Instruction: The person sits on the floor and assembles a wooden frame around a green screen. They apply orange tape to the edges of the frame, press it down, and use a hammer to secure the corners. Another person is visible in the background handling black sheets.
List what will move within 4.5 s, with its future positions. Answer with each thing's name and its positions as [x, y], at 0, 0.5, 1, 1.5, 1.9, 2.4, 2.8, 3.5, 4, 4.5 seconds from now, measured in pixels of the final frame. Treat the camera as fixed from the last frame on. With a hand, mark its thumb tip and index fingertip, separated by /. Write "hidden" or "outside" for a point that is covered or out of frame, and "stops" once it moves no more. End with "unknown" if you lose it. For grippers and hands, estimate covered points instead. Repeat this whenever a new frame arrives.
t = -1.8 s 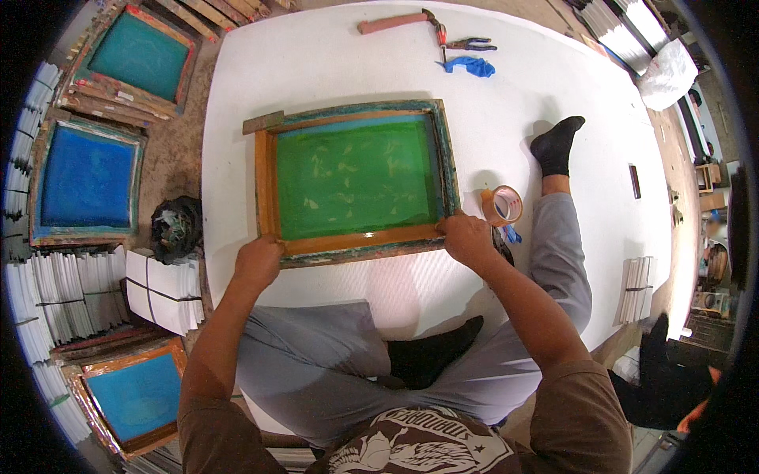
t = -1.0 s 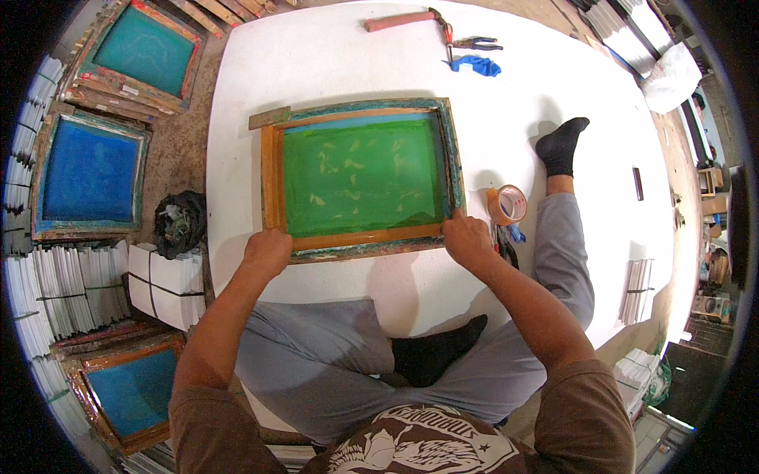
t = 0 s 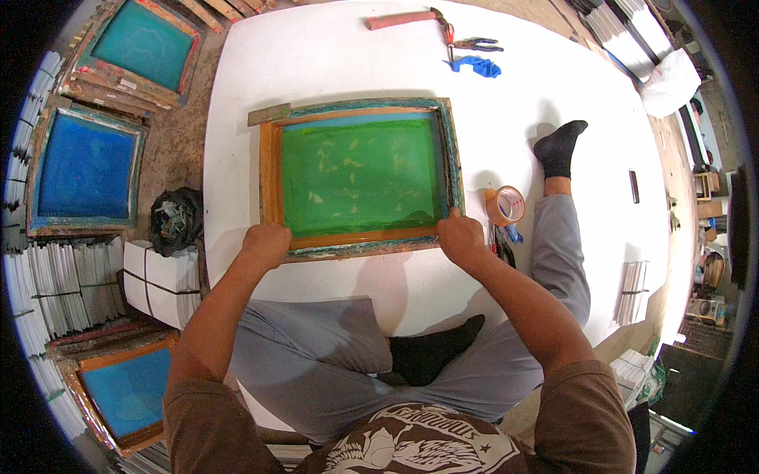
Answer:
left hand: [275, 249]/[274, 246] [277, 248]/[275, 245] [278, 246]/[275, 240] [319, 272]/[312, 237] [314, 270]/[307, 246] [313, 270]/[298, 249] [320, 270]/[305, 248] [319, 270]/[306, 249] [321, 273]/[307, 253] [284, 274]/[263, 230]
right hand: [446, 234]/[450, 233] [445, 233]/[448, 231] [448, 231]/[451, 226] [421, 256]/[420, 227] [422, 254]/[420, 233] [425, 248]/[422, 232] [398, 262]/[402, 239] [354, 260]/[348, 236] [341, 226]/[324, 209] [307, 273]/[306, 253]

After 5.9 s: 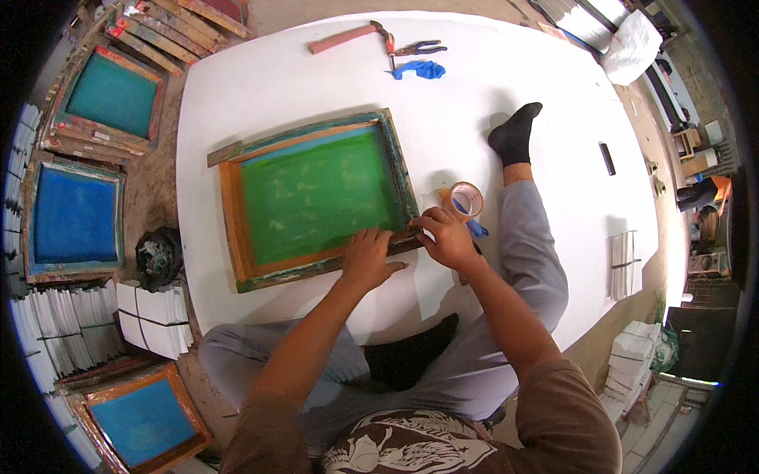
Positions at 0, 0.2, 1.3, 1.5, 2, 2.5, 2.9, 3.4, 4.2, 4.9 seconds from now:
left hand: [399, 266]/[385, 237] [410, 262]/[395, 238] [414, 256]/[399, 235] [414, 256]/[403, 241] [398, 250]/[395, 242] [398, 251]/[391, 240] [335, 274]/[316, 251] [304, 286]/[284, 272] [241, 268]/[234, 272] [245, 261]/[234, 268]
right hand: [421, 238]/[417, 222] [418, 241]/[412, 227] [420, 225]/[413, 215] [428, 238]/[418, 213] [421, 246]/[413, 208] [418, 245]/[410, 207] [388, 247]/[371, 222] [397, 258]/[382, 221] [277, 301]/[259, 261] [301, 295]/[289, 243]

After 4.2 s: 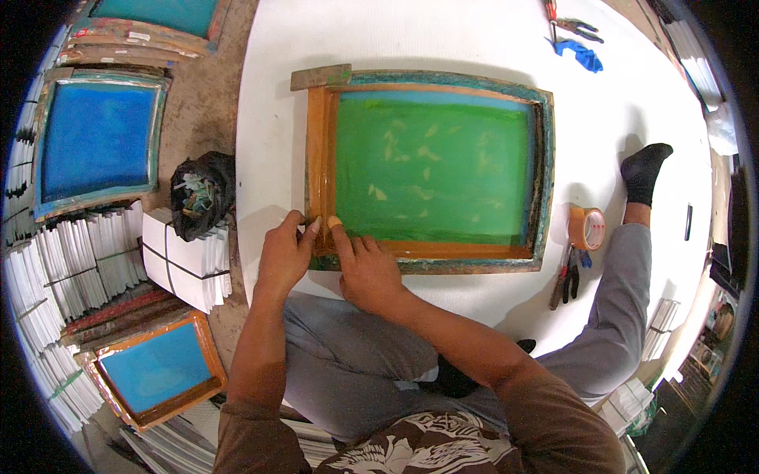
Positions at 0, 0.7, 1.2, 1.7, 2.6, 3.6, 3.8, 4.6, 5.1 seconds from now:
roll of orange-brown tape: [587, 228] [587, 228] [587, 228] [579, 216] [571, 234] [531, 317] [533, 310] [509, 277] [529, 239]
strip of orange-brown tape: hidden hidden hidden hidden hidden hidden [493, 295] [420, 247] [435, 218]
left hand: [316, 224]/[304, 225] [321, 215]/[304, 218] [313, 201]/[293, 203] [508, 204]/[515, 180] [547, 216]/[541, 199] [505, 274]/[483, 280] [479, 286]/[459, 293] [321, 227]/[306, 232] [325, 205]/[316, 208]
right hand: [351, 271]/[342, 221] [385, 273]/[389, 210] [478, 258]/[495, 207] [555, 223]/[576, 206] [566, 246]/[572, 234] [512, 325]/[545, 295] [519, 314]/[534, 282] [517, 271]/[521, 245] [532, 237]/[541, 208]

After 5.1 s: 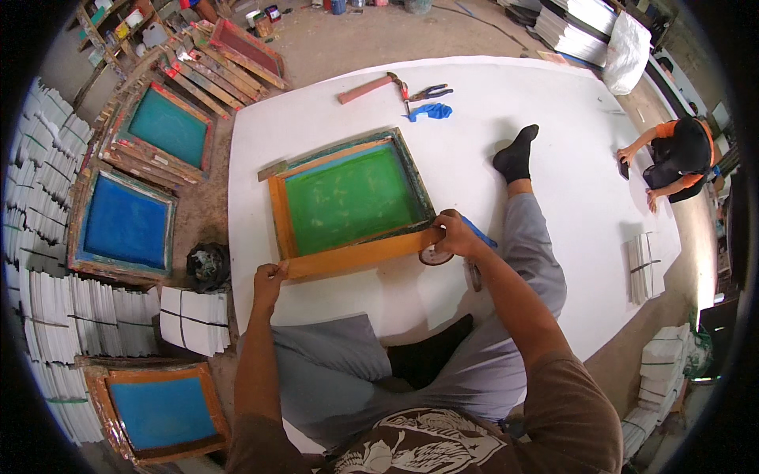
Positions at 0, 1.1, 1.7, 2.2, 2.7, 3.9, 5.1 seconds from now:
roll of orange-brown tape: [435, 250] [442, 262] hidden hidden hidden [452, 238] [452, 238]
blue utility knife: [479, 233] [479, 233] [479, 233] [479, 233] [479, 233] [440, 251] [477, 214]
left hand: [286, 265]/[282, 272] [283, 279]/[276, 284] [293, 283]/[278, 285] [293, 278]/[282, 285] [291, 282]/[280, 279] [294, 274]/[284, 276] [285, 272]/[277, 276]
right hand: [438, 249]/[435, 226] [434, 265]/[434, 237] [443, 258]/[442, 238] [445, 251]/[442, 235] [436, 260]/[423, 223] [441, 256]/[440, 245] [476, 231]/[479, 216]

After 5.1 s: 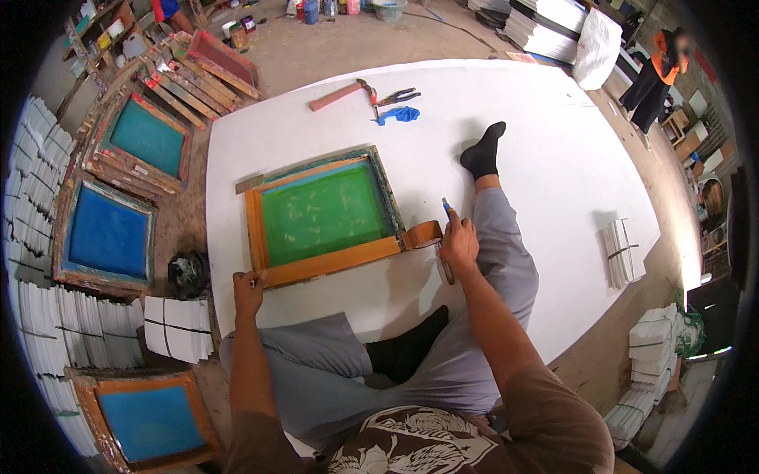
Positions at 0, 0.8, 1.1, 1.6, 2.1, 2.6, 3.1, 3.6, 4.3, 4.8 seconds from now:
roll of orange-brown tape: [423, 235] [437, 206] stops
blue utility knife: [448, 210] [457, 224] stops
left hand: [265, 276]/[257, 280] [261, 270]/[255, 276] [263, 272]/[257, 278] [262, 272]/[256, 278] [262, 269]/[260, 271] [261, 269]/[261, 274] [259, 266]/[257, 269] [258, 271]/[247, 265] [255, 281]/[252, 276] [254, 279]/[252, 274]
right hand: [449, 227]/[452, 212] [431, 227]/[438, 200] [386, 250]/[391, 237] [403, 235]/[405, 232] [407, 229]/[408, 224] [406, 233]/[405, 232] stops

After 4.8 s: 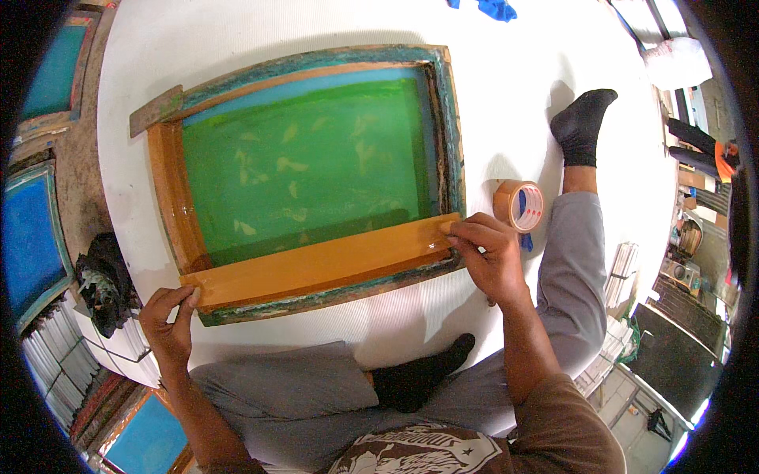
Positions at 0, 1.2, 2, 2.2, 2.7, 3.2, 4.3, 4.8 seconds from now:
strip of orange-brown tape: [327, 260] [322, 264] [230, 373] [234, 392] [259, 385] [295, 308] [317, 249] [327, 258]
left hand: [194, 296]/[189, 288] [207, 290]/[204, 281] [177, 461]/[177, 469] outside unknown
right hand: [457, 240]/[452, 229] [444, 230]/[443, 217] [296, 324]/[297, 307] [308, 324]/[310, 310] [393, 290]/[392, 277] [460, 251]/[471, 221] [444, 227]/[440, 212] [449, 233]/[446, 220]

